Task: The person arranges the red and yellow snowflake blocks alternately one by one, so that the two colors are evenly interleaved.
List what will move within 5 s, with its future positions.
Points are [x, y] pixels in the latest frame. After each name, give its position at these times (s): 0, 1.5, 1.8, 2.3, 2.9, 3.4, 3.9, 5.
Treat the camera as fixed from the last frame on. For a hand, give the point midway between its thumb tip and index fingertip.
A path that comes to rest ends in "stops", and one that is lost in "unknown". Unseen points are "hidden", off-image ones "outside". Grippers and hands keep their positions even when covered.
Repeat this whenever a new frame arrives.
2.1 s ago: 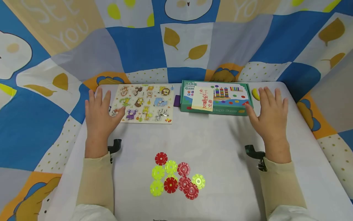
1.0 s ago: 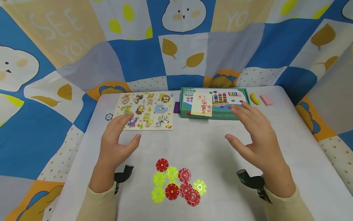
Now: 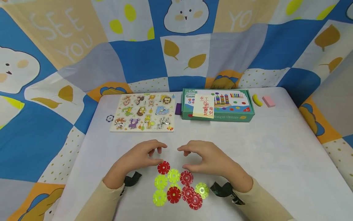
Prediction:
red snowflake block: [164, 168] [162, 167] [162, 167] [163, 169] [165, 168] [157, 160] [145, 147] [136, 144]
left hand: [165, 155] [167, 170] [166, 170] [166, 172] [170, 170] [162, 162] [150, 147] [137, 145]
right hand: [181, 161] [173, 177] [173, 178] stops

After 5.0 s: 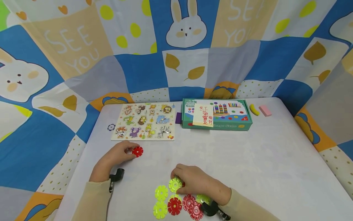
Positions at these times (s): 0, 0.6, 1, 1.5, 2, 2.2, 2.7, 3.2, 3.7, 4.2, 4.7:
yellow snowflake block: [175, 185] [175, 186] [176, 178] [169, 156] [153, 146] [149, 145] [148, 149] stops
left hand: [138, 152] [138, 152] [140, 153] [139, 153] [138, 153] [138, 153] [138, 153] [138, 152] [138, 151] [144, 149] [148, 151]
right hand: [174, 188] [174, 190] [175, 181] [168, 159] [152, 148] [148, 147] [149, 152] [149, 156] [149, 151] stops

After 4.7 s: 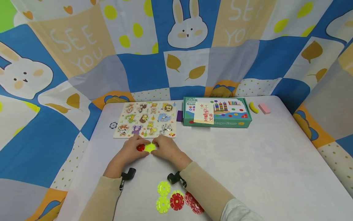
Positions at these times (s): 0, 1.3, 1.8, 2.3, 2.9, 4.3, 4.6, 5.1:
red snowflake block: [190, 183] [190, 183] [190, 183] [187, 180] [187, 178] [170, 150] [164, 146] [162, 147]
right hand: [153, 149] [179, 167] [189, 183] [188, 179] [186, 181] [169, 152] [164, 147] [160, 148]

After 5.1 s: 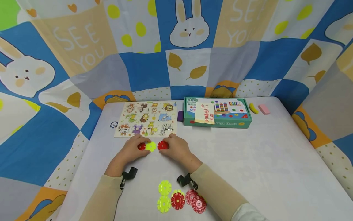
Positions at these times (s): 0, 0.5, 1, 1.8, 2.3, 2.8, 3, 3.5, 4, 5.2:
yellow snowflake block: [165, 188] [165, 188] [165, 188] [165, 188] [165, 188] [165, 188] [164, 187] [164, 185] [164, 186] [167, 174]
left hand: [151, 148] [151, 148] [153, 147] [161, 146] stops
right hand: [161, 148] [164, 147] [164, 147] [170, 150] [166, 174] [162, 194] [161, 192] [162, 189] [161, 190] [166, 175]

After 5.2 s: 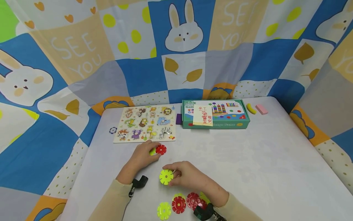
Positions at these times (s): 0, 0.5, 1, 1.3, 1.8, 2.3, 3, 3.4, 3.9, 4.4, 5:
yellow snowflake block: [166, 177] [174, 153] [172, 149] stops
left hand: [161, 150] [161, 150] [161, 150] [161, 150] [161, 150] [162, 150] [175, 149] stops
right hand: [165, 178] [174, 154] [173, 150] [173, 149] [174, 148] [173, 149] [177, 150] [184, 152] [193, 181] [192, 202] [193, 198]

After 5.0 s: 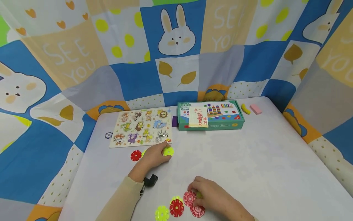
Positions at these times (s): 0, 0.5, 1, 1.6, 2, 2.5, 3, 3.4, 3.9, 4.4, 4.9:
red snowflake block: [197, 210] [192, 205] [191, 184] [191, 192] [189, 166] [181, 152] stops
left hand: [171, 153] [171, 153] [171, 153] [171, 153] [171, 154] [171, 153] [171, 153] [171, 153] [159, 143] [168, 140] [181, 151]
right hand: [191, 200] [189, 202] [187, 188] [187, 195] [184, 167] [179, 153] [180, 152] [180, 152] [182, 152] [182, 151] [191, 156]

